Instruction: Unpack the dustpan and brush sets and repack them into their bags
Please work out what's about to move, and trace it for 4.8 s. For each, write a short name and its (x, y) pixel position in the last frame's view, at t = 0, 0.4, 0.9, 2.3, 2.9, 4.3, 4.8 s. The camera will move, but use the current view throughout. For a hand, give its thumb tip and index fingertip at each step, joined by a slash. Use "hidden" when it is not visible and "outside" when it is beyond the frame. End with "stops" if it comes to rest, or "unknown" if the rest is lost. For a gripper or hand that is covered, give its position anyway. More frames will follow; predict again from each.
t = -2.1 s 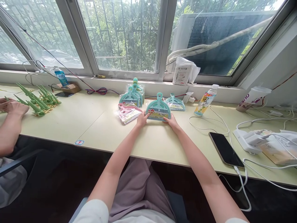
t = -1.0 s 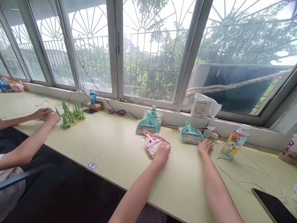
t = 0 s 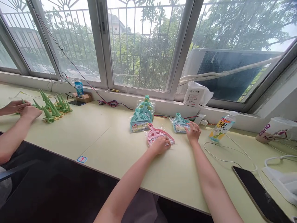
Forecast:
teal dustpan and brush set in a bag: (181, 125) (182, 124) (184, 124) (185, 122) (188, 123) stops
pink dustpan: (159, 136) (159, 135) (160, 136) (160, 135) (169, 140) (171, 131) (179, 140)
pink hand brush with white bristles: (158, 136) (158, 136) (159, 137) (159, 136) (169, 141) (170, 133) (179, 142)
colorful paper label card: hidden hidden hidden hidden hidden (174, 141) (184, 147)
clear plastic bag: (159, 137) (159, 137) (160, 138) (160, 137) (167, 141) (168, 133) (172, 140)
left hand: (170, 146)/(171, 147) (170, 146)/(171, 147) (170, 146)/(171, 147) (170, 146)/(172, 148) (178, 149)/(182, 151) (162, 130)/(160, 126) (170, 136)/(169, 134)
right hand: (186, 127)/(187, 124) (194, 128)/(193, 128) (179, 133)/(177, 130) (182, 131)/(180, 126) (179, 145)/(178, 138) (180, 140)/(178, 143) (185, 139)/(186, 136)

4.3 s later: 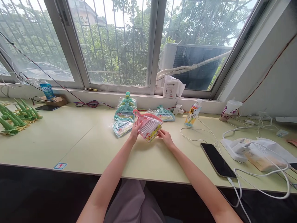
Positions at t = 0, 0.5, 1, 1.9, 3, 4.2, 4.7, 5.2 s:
pink dustpan: (149, 123) (156, 131) (155, 130) (156, 129) (154, 134) (159, 140) (159, 140) (149, 130)
pink hand brush with white bristles: (148, 125) (156, 132) (155, 131) (156, 130) (153, 136) (160, 140) (161, 138) (181, 128)
colorful paper label card: (153, 132) (161, 136) (161, 135) (163, 133) (195, 135) stops
clear plastic bag: (148, 126) (152, 131) (129, 126) (120, 123) stops
left hand: (142, 124)/(141, 121) (148, 128)/(148, 127) (143, 124)/(142, 124) (153, 129)/(151, 125) (148, 127)/(150, 130) (154, 130)/(157, 133) (156, 129)/(158, 133) (139, 125)/(141, 128)
right hand: (158, 130)/(157, 133) (162, 128)/(164, 127) (163, 129)/(164, 129) (165, 128)/(165, 128) (158, 131)/(158, 130) (158, 132)/(160, 134) (160, 131)/(161, 133) (181, 120)/(179, 125)

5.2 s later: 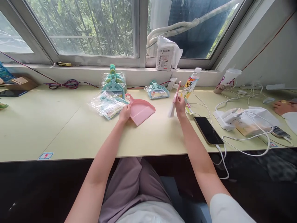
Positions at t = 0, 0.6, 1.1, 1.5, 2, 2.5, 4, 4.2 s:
pink dustpan: (140, 110) (142, 114) (146, 115) (154, 118) stops
pink hand brush with white bristles: (174, 104) (167, 116) (163, 117) (155, 117) stops
left hand: (129, 105)/(131, 109) (132, 107)/(132, 109) (136, 110)/(135, 113) (146, 115)/(146, 116) (142, 115)/(144, 115) (141, 116)/(144, 116) (144, 117)/(147, 116) (145, 117)/(148, 117)
right hand: (174, 96)/(172, 101) (166, 110)/(169, 110) (161, 109)/(162, 110) (151, 115)/(151, 114) stops

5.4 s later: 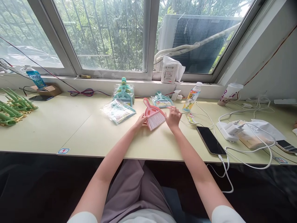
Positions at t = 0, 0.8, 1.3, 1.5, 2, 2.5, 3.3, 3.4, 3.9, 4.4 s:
pink dustpan: (154, 116) (150, 115) (150, 116) (150, 116) (148, 113) (147, 114) (148, 111) (148, 111) (149, 111) (153, 112)
pink hand brush with white bristles: (154, 117) (149, 117) (150, 118) (150, 117) (147, 115) (146, 115) (147, 113) (147, 112) (148, 111) (153, 112)
colorful paper label card: (191, 118) (185, 116) (185, 110) (169, 108) (151, 116) (151, 112) (152, 117) (151, 116) (152, 115) (157, 116)
left hand: (150, 117)/(151, 114) (145, 115)/(146, 113) (146, 115)/(147, 113) (147, 114)/(148, 112) (143, 113)/(146, 112) (145, 117)/(146, 112) (145, 117)/(145, 110) (145, 118)/(145, 110) (147, 117)/(147, 108) (145, 111)/(149, 109)
right hand: (166, 113)/(167, 108) (183, 118)/(181, 118) (185, 113)/(182, 111) (174, 110)/(172, 108) (152, 121)/(148, 121) (152, 119)/(149, 115) (150, 122)/(147, 116) (150, 122)/(147, 116) (159, 113)/(162, 110) (157, 116)/(158, 114)

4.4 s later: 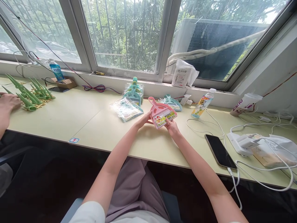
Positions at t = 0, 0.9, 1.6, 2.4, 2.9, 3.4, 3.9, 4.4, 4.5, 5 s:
pink dustpan: (162, 113) (160, 115) (158, 118) (157, 118) (164, 113) (160, 112) (163, 112) stops
pink hand brush with white bristles: (161, 114) (160, 116) (158, 118) (157, 118) (163, 113) (160, 113) (163, 112) stops
clear plastic bag: (125, 108) (130, 109) (133, 111) (143, 108) (160, 105) (161, 108) (163, 108) stops
left hand: (154, 112)/(158, 110) (139, 114)/(144, 112) (142, 118)/(145, 116) (144, 115)/(148, 107) (149, 112)/(147, 103) (148, 109)/(150, 105) (153, 112)/(156, 109) (155, 114)/(158, 111) (158, 117)/(160, 114) (159, 119)/(162, 116)
right hand: (165, 118)/(166, 117) (164, 119)/(166, 118) (163, 120)/(164, 119) (162, 120)/(163, 118) (167, 117)/(168, 116) (165, 117)/(165, 116) (167, 116)/(172, 115) (166, 117)/(167, 116) stops

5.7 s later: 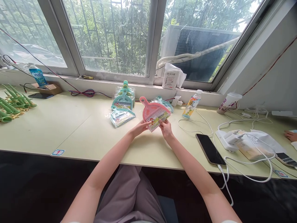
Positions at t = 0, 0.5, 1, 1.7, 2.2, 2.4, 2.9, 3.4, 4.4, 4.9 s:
pink dustpan: (155, 113) (154, 114) (153, 114) (154, 114) (153, 114) (153, 114) (149, 114) (147, 115) (153, 116) (153, 115)
pink hand brush with white bristles: (155, 114) (155, 115) (154, 114) (154, 115) (153, 115) (153, 115) (149, 114) (147, 115) (153, 117) (153, 117)
colorful paper label card: (159, 120) (158, 120) (157, 119) (156, 120) (156, 120) (155, 120) (151, 119) (150, 120) (154, 122) (153, 122)
clear plastic bag: (155, 114) (155, 116) (154, 115) (154, 116) (154, 116) (154, 116) (149, 115) (148, 117) (153, 118) (153, 117)
left hand: (152, 123)/(154, 118) (151, 125)/(152, 117) (150, 124)/(150, 116) (151, 124)/(151, 116) (149, 124)/(150, 117) (149, 124)/(150, 117) (144, 121)/(146, 118) (141, 121)/(145, 120) (149, 123)/(148, 118) (147, 123)/(146, 117)

